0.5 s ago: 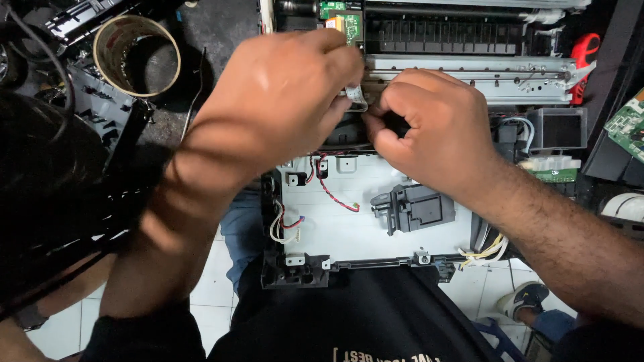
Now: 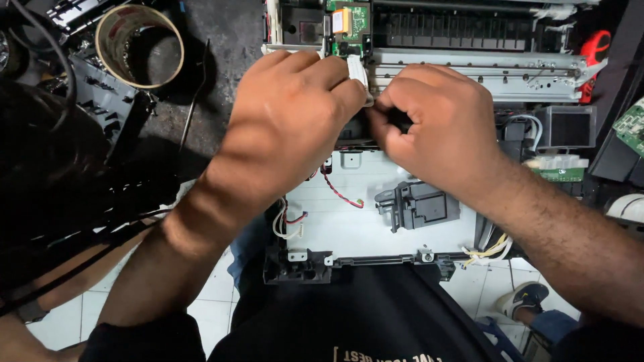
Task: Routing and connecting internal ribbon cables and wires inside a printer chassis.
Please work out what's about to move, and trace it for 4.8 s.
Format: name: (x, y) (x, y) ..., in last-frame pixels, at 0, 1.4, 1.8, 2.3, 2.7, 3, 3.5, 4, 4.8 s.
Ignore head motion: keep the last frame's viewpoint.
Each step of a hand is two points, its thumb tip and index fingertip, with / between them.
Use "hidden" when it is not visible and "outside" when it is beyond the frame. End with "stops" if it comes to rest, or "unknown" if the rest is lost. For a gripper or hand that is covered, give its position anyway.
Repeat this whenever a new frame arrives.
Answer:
white flat ribbon cable: (358, 76) (358, 78) (358, 79) (358, 65) (366, 96) (365, 96) (363, 95) (361, 93) (356, 99)
left hand: (335, 102)/(340, 105) (321, 104)/(323, 126) (309, 116)/(322, 125) (343, 91)/(346, 103) (342, 89)/(345, 98) (340, 95)/(346, 93) (355, 102)/(353, 87) (352, 102)/(353, 82) (346, 102)/(338, 104)
right hand: (380, 106)/(392, 114) (371, 108)/(380, 113) (374, 106)/(383, 107) (376, 102)/(401, 115) (383, 104)/(396, 110) (385, 102)/(403, 116) (386, 103)/(406, 113) (387, 110)/(394, 100) (385, 100)/(381, 106)

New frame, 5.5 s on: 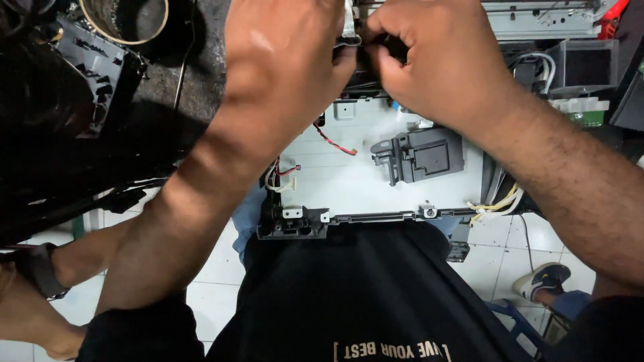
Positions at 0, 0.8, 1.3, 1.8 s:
left hand: (343, 38)/outside (336, 48)/(325, 22) (323, 48)/(310, 55) (317, 42)/(303, 62)
right hand: (377, 46)/(370, 46) (380, 44)/(376, 46) (355, 46)/(367, 44) (351, 41)/(368, 44)

